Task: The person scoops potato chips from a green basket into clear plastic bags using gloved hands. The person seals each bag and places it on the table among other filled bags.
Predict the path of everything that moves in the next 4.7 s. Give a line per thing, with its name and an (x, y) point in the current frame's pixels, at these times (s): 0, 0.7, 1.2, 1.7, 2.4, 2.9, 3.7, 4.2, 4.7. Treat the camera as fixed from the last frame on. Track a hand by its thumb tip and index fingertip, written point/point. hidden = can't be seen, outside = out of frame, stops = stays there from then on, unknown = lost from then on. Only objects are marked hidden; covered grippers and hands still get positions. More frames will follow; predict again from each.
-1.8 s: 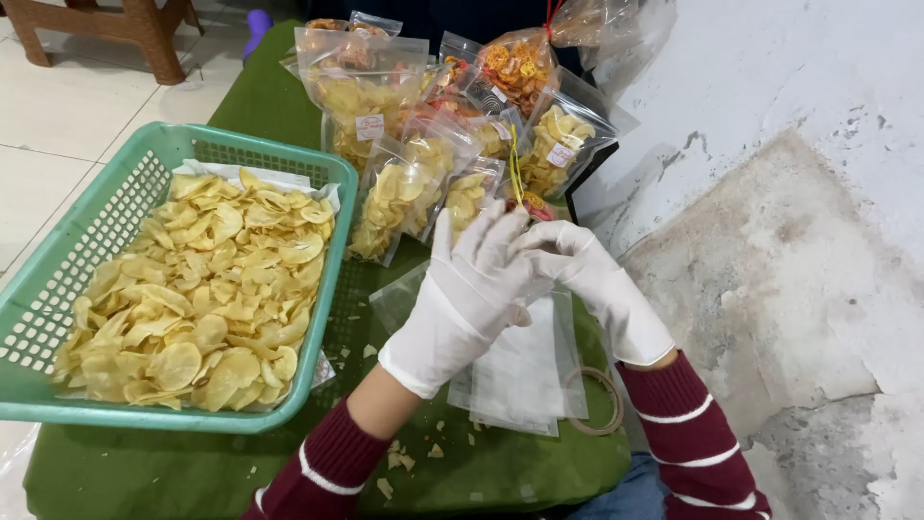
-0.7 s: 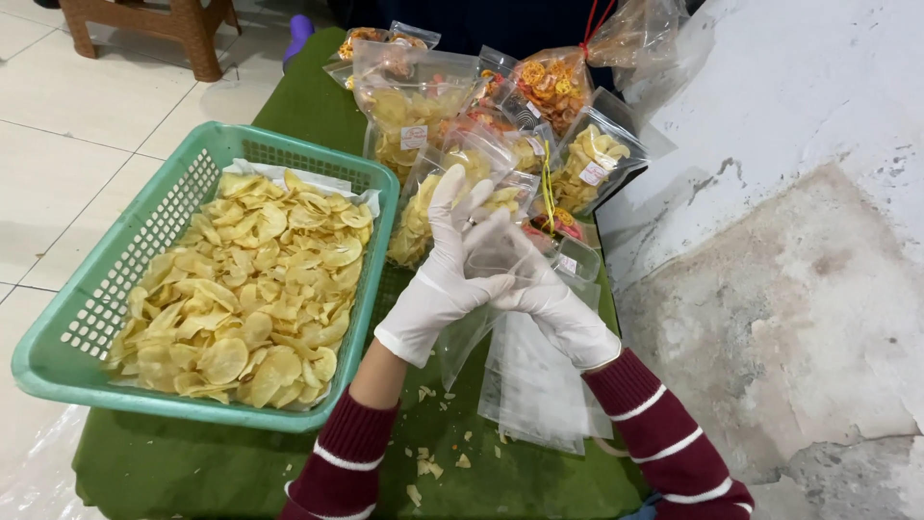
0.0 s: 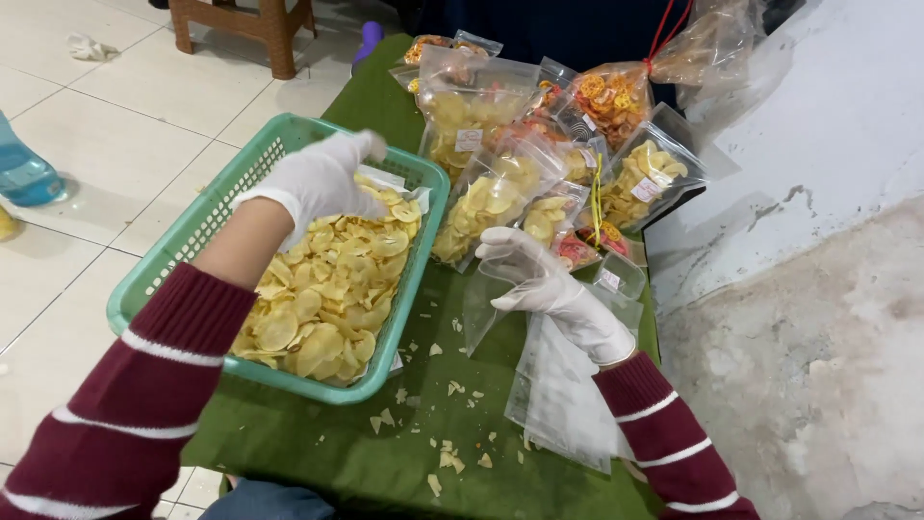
clear plastic zip bag: (492, 296) (497, 296) (493, 298) (487, 294) (490, 292) (494, 296) (489, 287) (491, 280) (507, 264)
handful of potato chips: hidden hidden hidden (476, 154) (519, 246) (482, 306) (475, 303) (479, 297) (496, 279)
left hand: (378, 223)/(384, 170) (356, 306)/(377, 257) (364, 248)/(375, 229) (491, 183)/(489, 144) (528, 245)/(536, 237) (510, 251)/(534, 252) (408, 225)/(417, 196) (363, 283)/(366, 226) (353, 269)/(365, 230)
right hand: (487, 319)/(488, 231) (495, 319)/(490, 239) (493, 315)/(491, 235) (483, 309)/(485, 233) (494, 306)/(495, 245) (507, 288)/(503, 243) (497, 296)/(501, 218) (486, 297)/(483, 224) (520, 294)/(494, 212)

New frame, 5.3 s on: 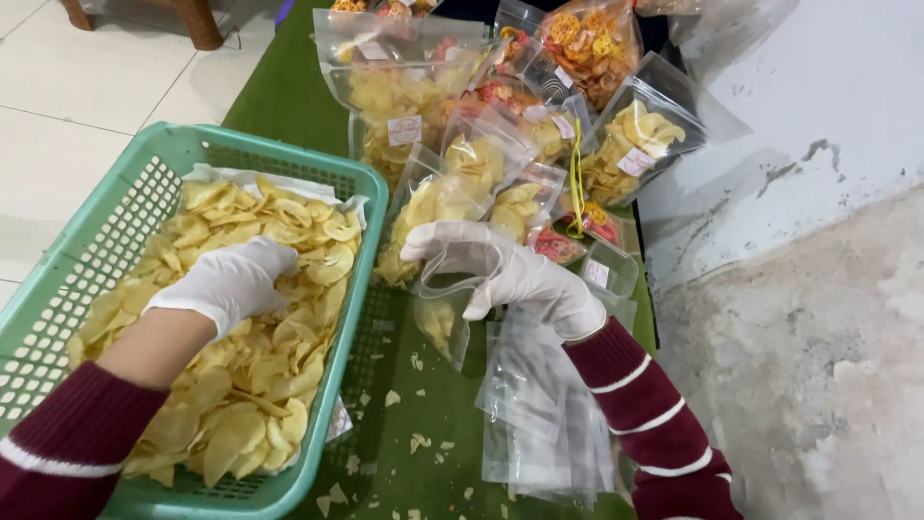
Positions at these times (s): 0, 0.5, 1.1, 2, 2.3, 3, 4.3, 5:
clear plastic zip bag: (449, 299) (448, 289) (445, 287) (450, 299) (455, 305) (445, 289) (414, 272) (423, 273)
handful of potato chips: hidden hidden (297, 230) (466, 256) (475, 277) hidden hidden hidden
single potato chip: hidden hidden hidden hidden hidden (341, 445) (348, 511) hidden
left hand: (285, 302)/(293, 267) (311, 292)/(321, 234) (297, 249)/(302, 228) (465, 257)/(488, 227) (441, 283)/(447, 262) (451, 282)/(469, 208) (459, 294)/(429, 154) (463, 297)/(415, 141)
right hand: (469, 328)/(417, 231) (479, 317)/(426, 229) (468, 307)/(429, 220) (464, 256)/(442, 236) (450, 289)/(439, 256) (447, 260)/(448, 254) (353, 502)/(357, 484) (446, 264)/(449, 196)

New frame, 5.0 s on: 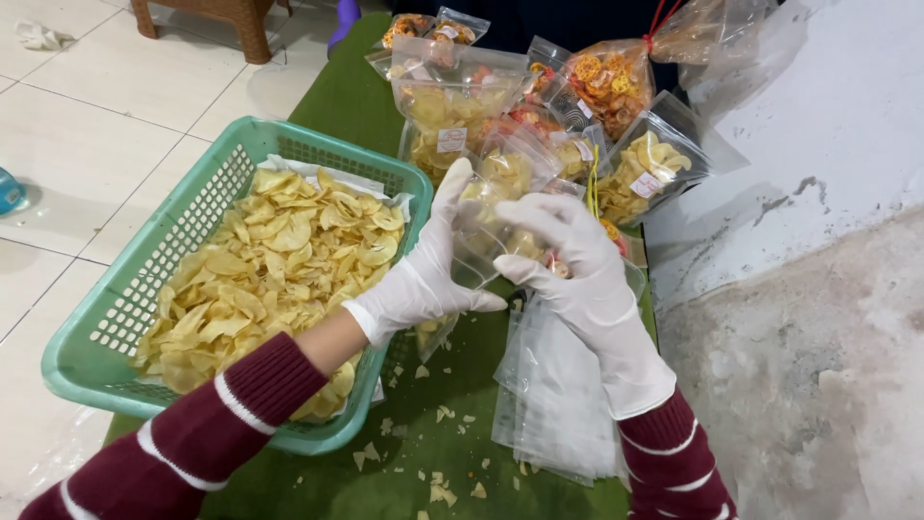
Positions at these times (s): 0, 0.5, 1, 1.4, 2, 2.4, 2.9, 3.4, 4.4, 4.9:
clear plastic zip bag: (465, 274) (474, 295) (479, 306) stops
handful of potato chips: hidden hidden hidden hidden hidden (308, 178) (295, 182) (346, 152) hidden hidden
left hand: (499, 298)/(468, 160) (488, 270)/(457, 167) (461, 281)/(471, 197) (339, 260)/(350, 222) (303, 244)/(310, 181) (316, 225)/(320, 168) (283, 197)/(291, 172) (342, 174)/(353, 152) (478, 221)/(494, 207) (364, 244)/(375, 209)
right hand: (494, 266)/(500, 207) (472, 306)/(487, 194) (498, 296)/(479, 197) (497, 296)/(478, 199) (493, 287)/(474, 200) (493, 282)/(475, 200) (498, 279)/(480, 202) (497, 283)/(482, 207) (501, 300)/(475, 224) (496, 293)/(475, 217)

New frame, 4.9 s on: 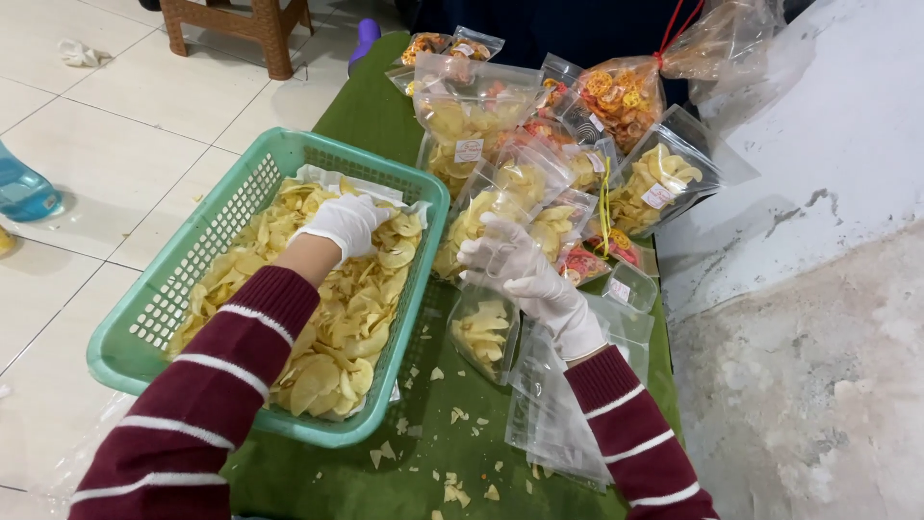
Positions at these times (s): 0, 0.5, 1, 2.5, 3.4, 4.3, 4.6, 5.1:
handful of potato chips: hidden hidden hidden hidden (430, 180) (519, 242) (493, 298) hidden
left hand: (378, 247)/(389, 214) (375, 223)/(368, 204) (442, 180)/(434, 164) (393, 275)/(399, 233) (428, 190)/(432, 178) (528, 231)/(534, 210) (515, 215)/(528, 208) (466, 180)/(471, 172)
right hand: (507, 291)/(486, 218) (510, 288)/(489, 216) (511, 290)/(492, 216) (511, 288)/(491, 218) (511, 288)/(490, 217) (499, 281)/(488, 238) (498, 284)/(495, 213) (535, 313)/(510, 223)

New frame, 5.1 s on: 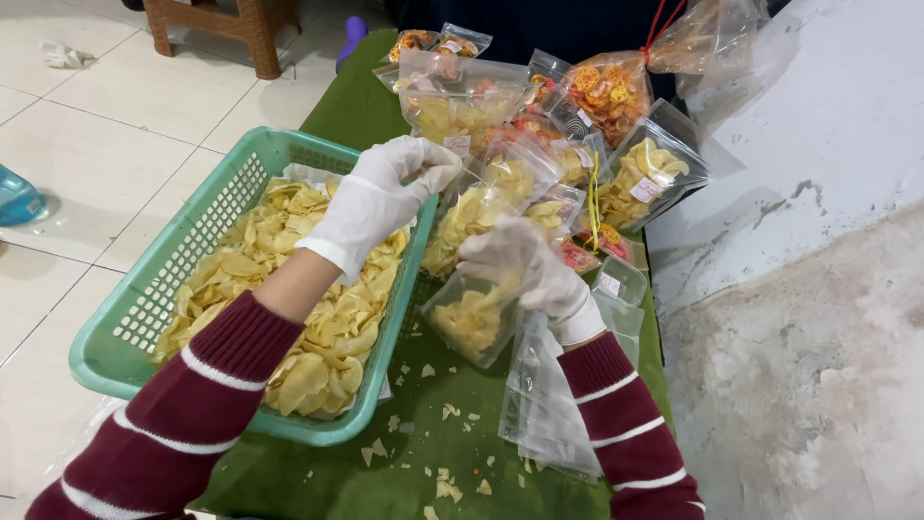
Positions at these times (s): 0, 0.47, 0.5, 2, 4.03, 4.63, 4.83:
clear plastic zip bag: (482, 295) (492, 271) (494, 265) (502, 303) (487, 296) (494, 304) (494, 306)
left hand: (453, 177)/(457, 169) (440, 203)/(440, 194) (444, 211)/(443, 203) (434, 338)/(452, 338) (483, 348)/(433, 301) (501, 315)/(478, 250) (504, 316)/(481, 249)
right hand: (524, 308)/(497, 219) (543, 297)/(523, 229) (552, 293)/(531, 215) (623, 284)/(563, 224) (512, 315)/(502, 243) (508, 331)/(505, 226) (506, 335)/(498, 227)

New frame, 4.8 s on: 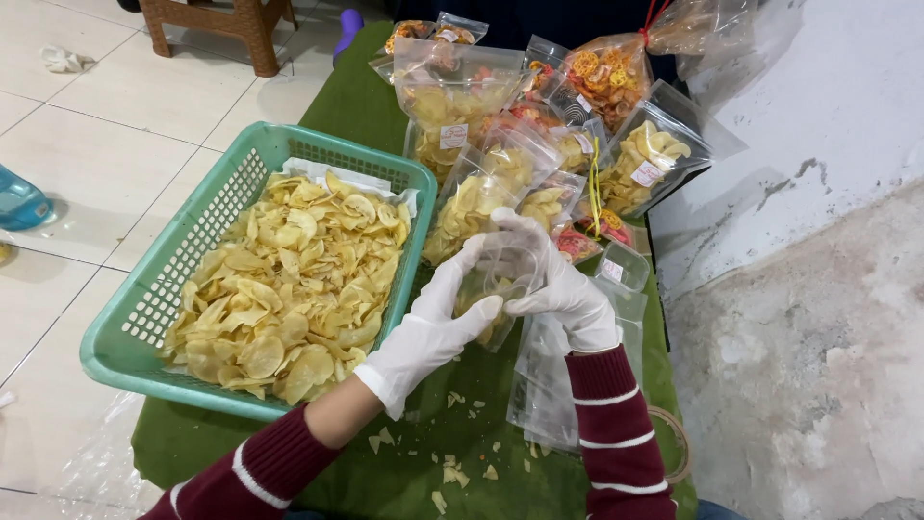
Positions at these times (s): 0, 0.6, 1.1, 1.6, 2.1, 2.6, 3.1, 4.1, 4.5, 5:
clear plastic zip bag: (495, 292) (481, 290) (478, 284) (480, 284) (480, 284) (485, 286) (488, 287) (481, 283) stops
handful of potato chips: hidden hidden hidden hidden hidden (470, 200) (522, 243) hidden hidden hidden
left hand: (505, 300)/(480, 236) (332, 321)/(357, 267) (346, 324)/(359, 299) (313, 327)/(353, 279) (320, 277)/(327, 268) (456, 194)/(465, 173) (542, 229)/(546, 213) (374, 237)/(373, 220) (372, 285)/(379, 247) (383, 206)/(387, 183)
right hand: (508, 320)/(497, 213) (501, 309)/(486, 222) (501, 309)/(486, 222) (502, 307)/(488, 221) (503, 306)/(492, 222) (502, 311)/(493, 221) (500, 303)/(494, 228) stops

